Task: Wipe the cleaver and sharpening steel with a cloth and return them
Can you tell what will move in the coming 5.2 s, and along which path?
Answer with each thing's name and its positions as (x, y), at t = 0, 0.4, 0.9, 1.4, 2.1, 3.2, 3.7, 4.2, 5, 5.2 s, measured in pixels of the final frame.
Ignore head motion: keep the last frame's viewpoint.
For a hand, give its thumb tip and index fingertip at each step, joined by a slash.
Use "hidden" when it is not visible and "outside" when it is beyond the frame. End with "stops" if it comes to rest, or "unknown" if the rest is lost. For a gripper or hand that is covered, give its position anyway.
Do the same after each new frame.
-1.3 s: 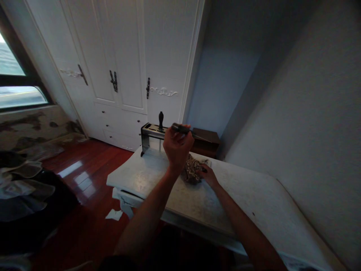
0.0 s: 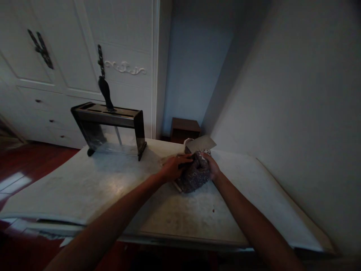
steel cleaver with black handle: (197, 148) (195, 146) (194, 149) (185, 145) (180, 161) (192, 150) (192, 147) (192, 146) stops
brown patterned cloth: (194, 173) (192, 175) (195, 174) (212, 158) (197, 159) (206, 167) (207, 166) (206, 165) (198, 178) (196, 177)
left hand: (184, 167)/(193, 161) (186, 171)/(186, 160) (180, 165)/(179, 159) (174, 162)/(171, 160) (178, 166)/(175, 164) (176, 165)/(176, 162) (176, 164)/(176, 160) (176, 163)/(176, 159) (178, 161)/(174, 160) (179, 162)/(174, 161)
right hand: (200, 154)/(198, 154) (197, 157)/(197, 153) (206, 151)/(207, 150) (229, 147)/(230, 145) (189, 169)/(192, 156) (217, 154)/(217, 149) (219, 150)/(221, 148) (214, 152)/(230, 141) (198, 164)/(200, 161) (201, 163)/(203, 159)

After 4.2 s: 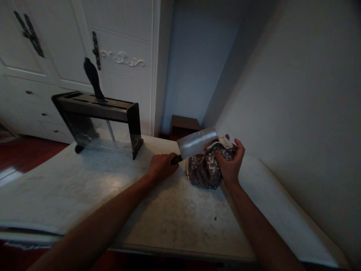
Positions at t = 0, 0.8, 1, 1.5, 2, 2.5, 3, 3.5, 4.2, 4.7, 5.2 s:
steel cleaver with black handle: (193, 145) (191, 144) (190, 145) (199, 147) (196, 146) (194, 144) (195, 147) (194, 147) (193, 154) (194, 155) (197, 155)
brown patterned cloth: (208, 166) (199, 181) (197, 180) (195, 180) (195, 184) (198, 180) (203, 183) (203, 181) stops
left hand: (175, 163)/(174, 159) (176, 161)/(173, 160) (178, 162)/(173, 161) (179, 168)/(180, 163) (179, 166)/(177, 164) (179, 165)/(177, 160) (179, 166)/(177, 161) (177, 165)/(175, 160) (182, 171)/(179, 165) stops
right hand: (217, 152)/(235, 140) (199, 165)/(201, 162) (203, 164)/(205, 160) (189, 172)/(186, 156) (193, 175)/(185, 167) (204, 160)/(203, 156) (207, 156)/(209, 157) (223, 153)/(222, 157) (204, 159)/(202, 149) (204, 159)/(201, 145) (213, 154)/(220, 141)

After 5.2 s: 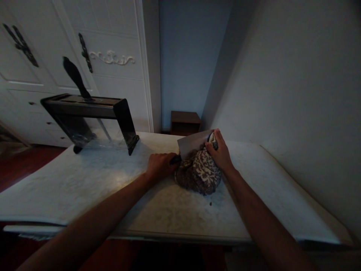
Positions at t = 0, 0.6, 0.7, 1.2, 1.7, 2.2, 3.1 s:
steel cleaver with black handle: (191, 145) (183, 136) (182, 134) (181, 133) (186, 142) (203, 141) (194, 140)
brown patterned cloth: (200, 169) (200, 170) (200, 170) (200, 171) (198, 171) (195, 179) (194, 187)
left hand: (177, 163)/(175, 159) (171, 157)/(171, 153) (171, 156)/(170, 152) (171, 155)/(170, 150) (175, 160)/(174, 156) (178, 162)/(179, 158) (179, 161)/(176, 159)
right hand: (206, 143)/(213, 129) (213, 141)/(211, 142) (215, 139)/(210, 139) (213, 142)/(214, 145) (207, 139)/(209, 138) (192, 153)/(188, 142) (191, 159)/(184, 152)

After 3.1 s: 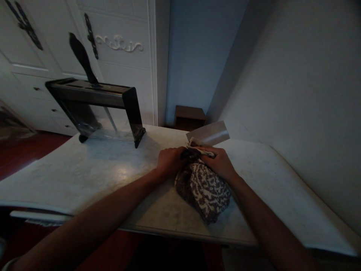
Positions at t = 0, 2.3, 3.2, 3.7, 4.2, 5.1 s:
steel cleaver with black handle: (204, 136) (203, 142) (198, 141) (194, 137) (190, 133) (200, 131)
brown patterned cloth: (202, 185) (213, 167) (212, 168) (210, 168) (209, 169) (202, 177)
left hand: (187, 157)/(183, 155) (181, 158)/(179, 155) (181, 157)/(178, 154) (179, 153)/(176, 152) (175, 151)/(175, 148) (188, 150)/(186, 153)
right hand: (201, 156)/(194, 148) (245, 134)/(236, 133) (236, 133)/(227, 134) (233, 135)/(225, 136) (232, 135)/(228, 138) (223, 136)/(217, 138)

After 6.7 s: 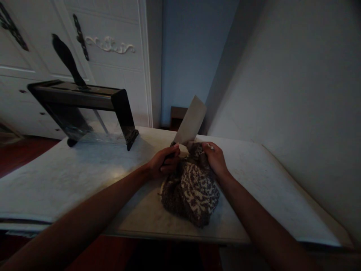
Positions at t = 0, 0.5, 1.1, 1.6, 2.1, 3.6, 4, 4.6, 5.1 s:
steel cleaver with black handle: (188, 126) (190, 133) (192, 138) (191, 142) (186, 134) (195, 130) (186, 125) (192, 122) (193, 127)
brown patterned cloth: (191, 187) (193, 184) (192, 186) (198, 179) (202, 169) (192, 188) (194, 179) (187, 189) (186, 190)
left hand: (178, 145)/(175, 156) (177, 145)/(175, 157) (175, 148)/(171, 158) (175, 149)/(172, 161) (174, 143)/(172, 155) (180, 141)/(178, 158) (173, 137)/(176, 155) (182, 148)/(179, 149) (178, 144)/(180, 153)
right hand: (202, 143)/(199, 147) (215, 137)/(199, 144) (201, 148)/(204, 147) (212, 142)/(214, 139) (220, 140)/(217, 141) (199, 148)/(189, 146) (210, 145)/(203, 143) (207, 141)/(190, 141) (195, 146)/(183, 147)

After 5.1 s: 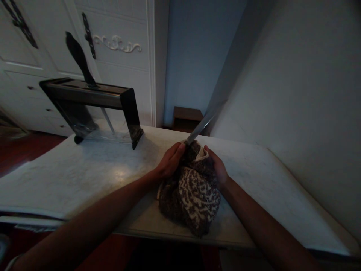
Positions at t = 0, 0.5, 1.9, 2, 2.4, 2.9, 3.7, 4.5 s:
steel cleaver with black handle: (200, 128) (203, 127) (212, 133) (212, 134) (215, 134) (211, 132) (206, 125) (226, 131)
left hand: (185, 145)/(185, 154) (182, 139)/(187, 157) (193, 158)/(188, 156) (193, 158)/(188, 155) (193, 161)/(188, 158) (193, 158)/(188, 157) (192, 152)/(188, 151) (193, 164)/(195, 150)
right hand: (202, 147)/(189, 148) (194, 153)/(191, 149) (201, 150)/(201, 151) (201, 150)/(201, 151) (201, 149)/(201, 149) (199, 150)/(201, 150) (208, 143)/(195, 147) (196, 153)/(193, 150)

